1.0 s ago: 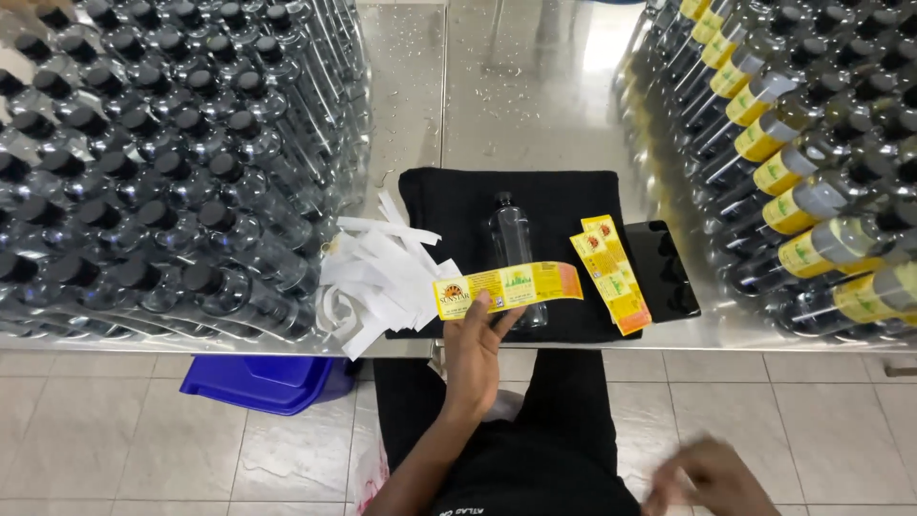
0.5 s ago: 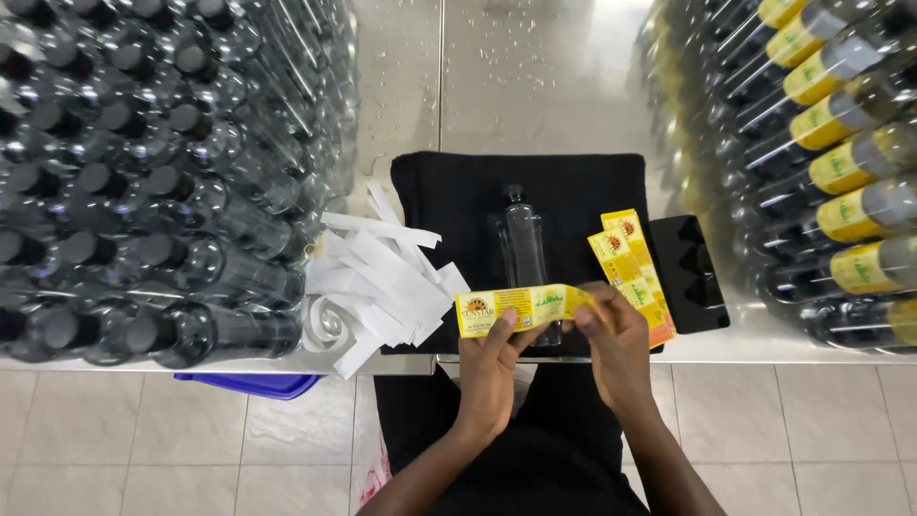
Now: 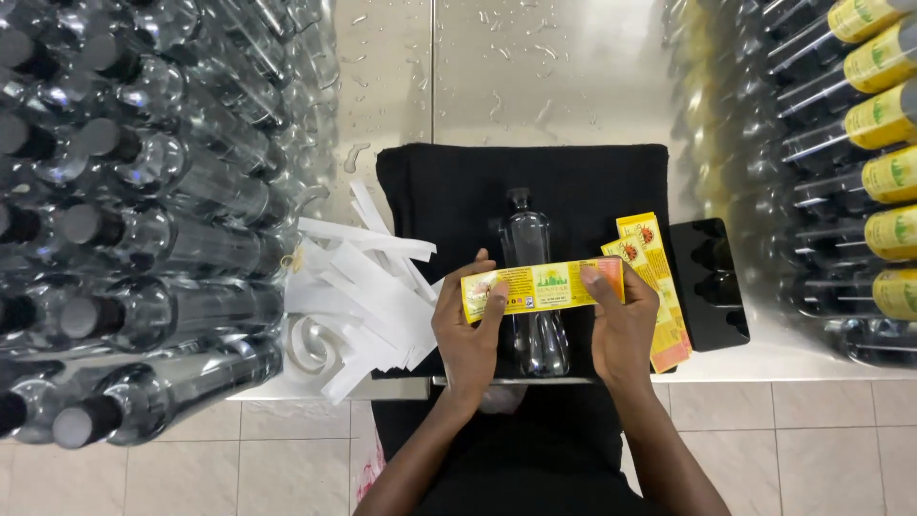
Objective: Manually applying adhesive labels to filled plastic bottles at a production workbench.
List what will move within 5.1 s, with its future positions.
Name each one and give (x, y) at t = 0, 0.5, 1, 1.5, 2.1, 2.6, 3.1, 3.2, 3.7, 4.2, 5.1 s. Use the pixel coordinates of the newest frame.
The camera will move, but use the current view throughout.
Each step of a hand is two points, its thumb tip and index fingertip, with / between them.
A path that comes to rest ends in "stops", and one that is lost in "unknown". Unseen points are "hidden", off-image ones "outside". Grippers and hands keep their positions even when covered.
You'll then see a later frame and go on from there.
clear plastic bottle with black cap: (534, 282) (534, 282) (534, 282) (534, 282) (530, 285) (621, 341) (691, 340) (693, 348) (608, 343) (580, 359) (579, 364)
yellow adhesive label: (542, 288) (538, 270) (538, 269) (540, 267) (529, 272) (619, 361) (686, 380) (687, 387) (615, 393) (614, 408) (604, 396)
left hand: (511, 289)/(502, 273) (506, 267)/(496, 247) (507, 264)/(499, 247) (508, 264)/(499, 248) (513, 271)/(501, 260) (614, 389)/(601, 340) (694, 477)/(694, 464) (680, 462)/(678, 445) (592, 413)/(629, 390) (637, 462)/(617, 353) (675, 425)/(581, 272)
right hand: (587, 271)/(589, 266) (576, 256)/(582, 253) (578, 257)/(584, 251) (574, 253)/(581, 254) (554, 261)/(563, 261) (603, 396)/(570, 322) (633, 367)/(631, 326) (619, 385)/(631, 324) (560, 379)/(615, 322) (565, 403)/(617, 340) (580, 436)/(576, 361)

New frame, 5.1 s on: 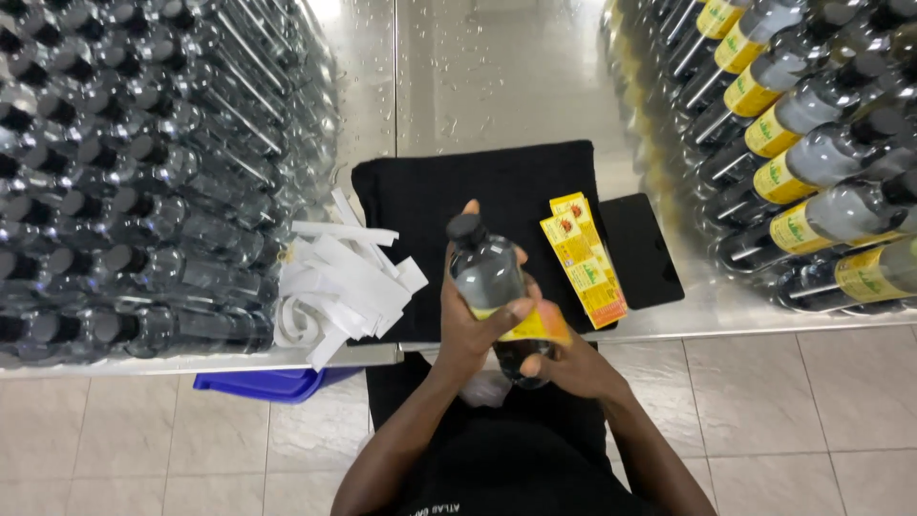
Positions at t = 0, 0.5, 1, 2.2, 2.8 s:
clear plastic bottle with black cap: (499, 300) (498, 287) (497, 298) (507, 301) (583, 304)
yellow adhesive label: (513, 317) (510, 310) (504, 309) (514, 304) (579, 324)
left hand: (536, 306)/(463, 202) (526, 295)/(493, 216) (504, 302)/(517, 237) (525, 283)/(519, 254) (611, 372)/(579, 299)
right hand: (510, 367)/(512, 311) (495, 353)/(518, 303) (501, 364)/(518, 298) (514, 355)/(555, 298) (564, 377)/(614, 325)

